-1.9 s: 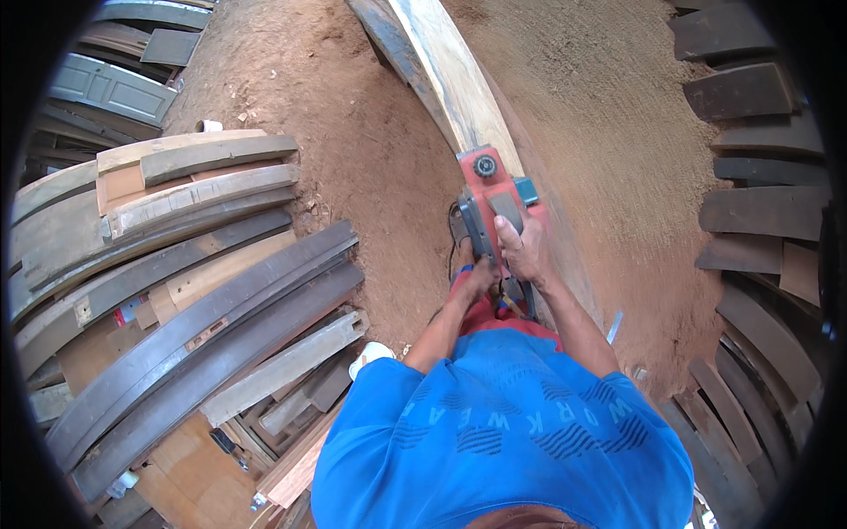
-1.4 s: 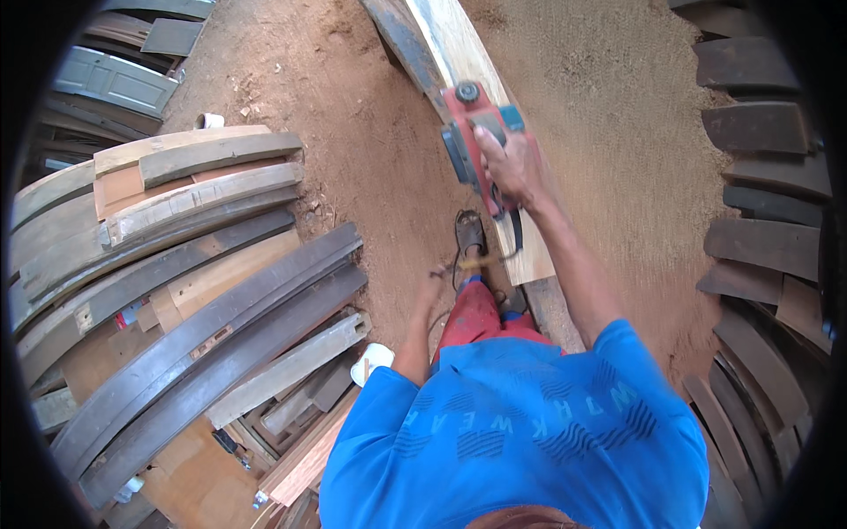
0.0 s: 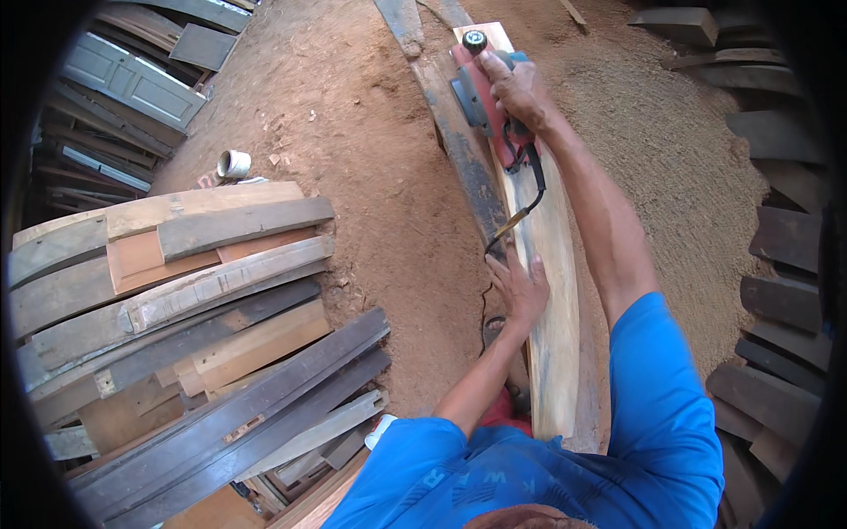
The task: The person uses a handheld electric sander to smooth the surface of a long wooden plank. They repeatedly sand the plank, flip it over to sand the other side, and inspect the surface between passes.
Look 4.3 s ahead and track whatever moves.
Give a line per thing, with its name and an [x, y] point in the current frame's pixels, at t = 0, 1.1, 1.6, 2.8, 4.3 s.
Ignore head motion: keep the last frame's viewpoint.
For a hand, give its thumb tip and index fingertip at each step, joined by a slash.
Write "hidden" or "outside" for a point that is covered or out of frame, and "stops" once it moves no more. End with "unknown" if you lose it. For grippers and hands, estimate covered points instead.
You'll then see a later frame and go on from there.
red electric hand planer: [491, 97] [609, 256] [597, 410] [570, 391] [533, 160]
left hand: [537, 260]/[505, 242] [531, 250]/[498, 229] [501, 382]/[496, 369] [537, 428]/[532, 400] [541, 286]/[502, 268]
right hand: [480, 56]/[493, 88] [636, 240]/[617, 235] [607, 415]/[597, 408] [571, 405]/[570, 384] [533, 130]/[540, 163]

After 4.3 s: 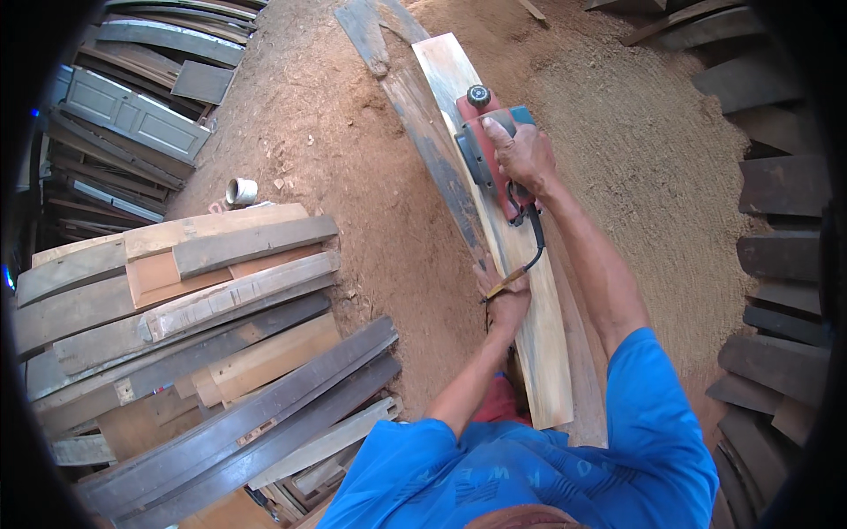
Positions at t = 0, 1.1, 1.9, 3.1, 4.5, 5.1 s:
red electric hand planer: [491, 148] [453, 56] [585, 271] [542, 375] [453, 74] [473, 74]
left hand: [524, 271]/[486, 258] [534, 287]/[492, 271] [529, 270]/[490, 250] [520, 416]/[520, 407] [521, 261]/[486, 244] [518, 257]/[484, 241]
right hand: [483, 120]/[501, 151] [439, 18]/[443, 30] [611, 251]/[594, 248] [542, 384]/[555, 353] [439, 36]/[458, 65] [481, 40]/[477, 57]

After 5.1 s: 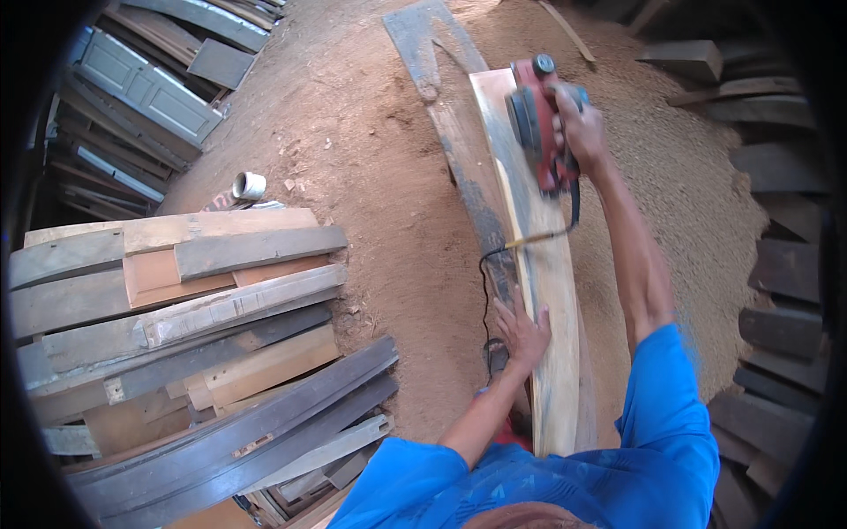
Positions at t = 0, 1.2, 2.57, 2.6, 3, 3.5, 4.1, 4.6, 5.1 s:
red electric hand planer: [543, 124] [537, 476] [530, 263] [530, 255] [518, 180] [504, 110] [567, 166] [623, 430] [586, 470]
left hand: [544, 309]/[512, 289] [511, 403]/[532, 409] [525, 327]/[514, 316] [534, 327]/[518, 313] [551, 341]/[521, 319] [554, 351]/[522, 327] [554, 344]/[522, 320] [515, 392]/[511, 376] [541, 410]/[528, 394]
right hand: [560, 92]/[548, 105] [535, 503]/[553, 470] [532, 250]/[541, 264] [532, 241]/[542, 256] [518, 147]/[530, 176] [495, 66]/[511, 95] [592, 140]/[575, 143] [636, 417]/[627, 418] [587, 481]/[588, 470]

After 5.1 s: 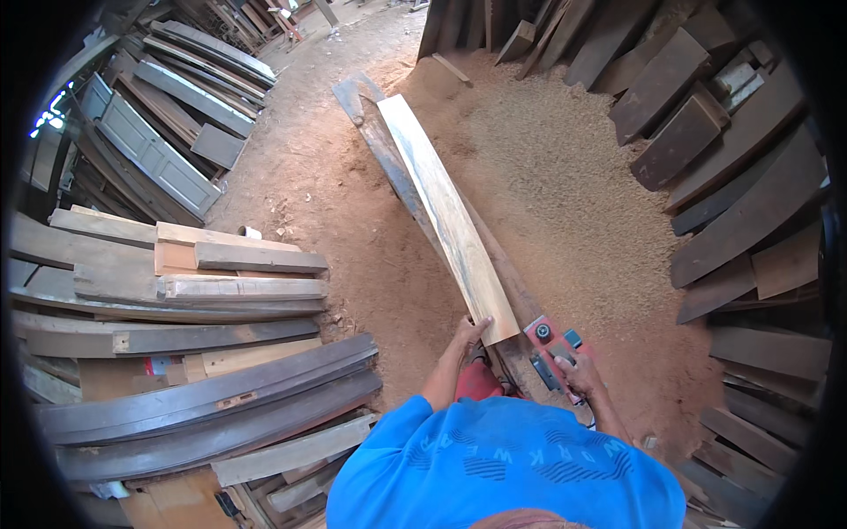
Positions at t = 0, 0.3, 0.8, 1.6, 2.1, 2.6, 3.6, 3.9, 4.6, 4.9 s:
red electric hand planer: [556, 357] [556, 364] [555, 361] [556, 361] [554, 361] [568, 385] [551, 392] stops
long pale wooden plank: [449, 212] [437, 209] [440, 208] [445, 213] [450, 228] [448, 234] [457, 223] [452, 231] stops
left hand: [490, 318]/[480, 316] [456, 329]/[435, 322] [432, 324]/[417, 313] [476, 334]/[433, 326] [469, 333]/[467, 333] [494, 346]/[496, 344] [479, 374]/[483, 379] [474, 382]/[478, 386] [471, 377]/[477, 383] [470, 376]/[476, 381]
right hand: [558, 361]/[560, 359] [556, 368]/[559, 371] [554, 369]/[561, 377] [560, 369]/[565, 373] [564, 369]/[568, 372] [576, 399]/[578, 403] [503, 332]/[527, 286] stops

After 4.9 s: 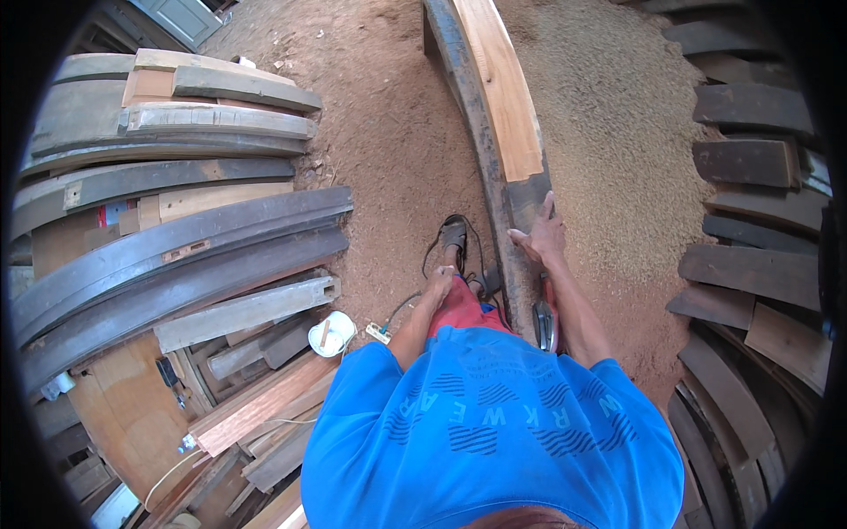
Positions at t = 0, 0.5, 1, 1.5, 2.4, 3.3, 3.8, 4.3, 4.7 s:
long pale wooden plank: [507, 95] [507, 95] [507, 95] [507, 95] [507, 95] [507, 95] [507, 95] [481, 111] [487, 104]
left hand: [452, 265]/[455, 273] [460, 262]/[461, 267] [457, 257]/[457, 262] [504, 245]/[487, 233] [441, 286]/[437, 287] [453, 271]/[450, 270] [470, 255]/[469, 252] [449, 224]/[446, 217] [458, 232]/[449, 224]
right hand: [514, 232]/[555, 193] [514, 232]/[556, 194] [515, 233]/[557, 195] [510, 278]/[546, 233] [521, 243]/[560, 203] [519, 242]/[560, 202] [515, 240]/[559, 199] [465, 270]/[461, 266] [474, 265]/[482, 262]

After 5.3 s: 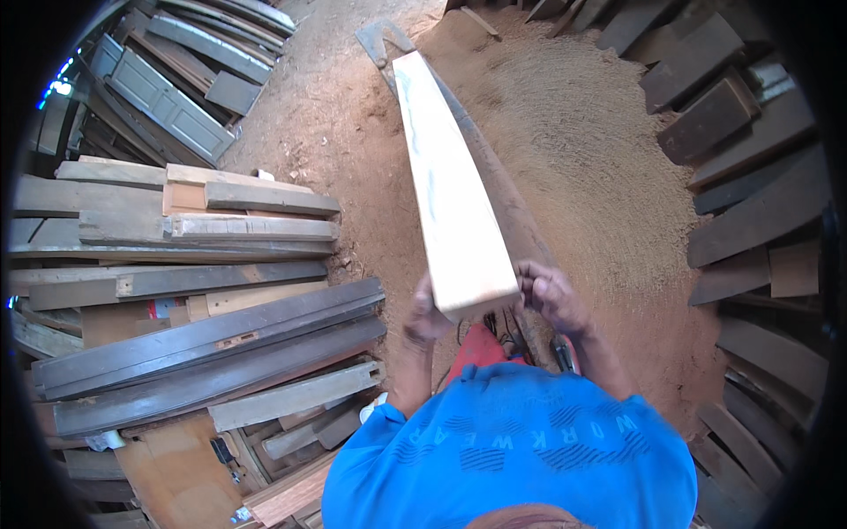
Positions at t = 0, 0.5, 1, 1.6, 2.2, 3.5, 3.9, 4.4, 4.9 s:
red electric hand planer: [565, 354] [582, 351] [575, 342] [578, 339] [580, 339] [577, 336] [580, 336] [579, 339] [584, 331]
long pale wooden plank: [445, 172] [419, 100] [412, 107] [465, 89] [472, 78] [444, 94] [462, 82] [464, 90] [466, 171]
left hand: [418, 299]/[456, 261] [396, 185]/[422, 151] [383, 195]/[400, 150] [474, 167]/[483, 134] [473, 138]/[500, 115] [379, 161]/[422, 119] [409, 115]/[447, 82] [435, 142]/[474, 110] [485, 272]/[490, 266]
right hand: [534, 281]/[508, 279] [580, 311]/[588, 299] [574, 362]/[582, 348] [579, 360]/[584, 350] [581, 360]/[586, 348] [579, 361]/[584, 353] [581, 361]/[588, 350] [580, 363]/[586, 350] [583, 337]/[586, 320]

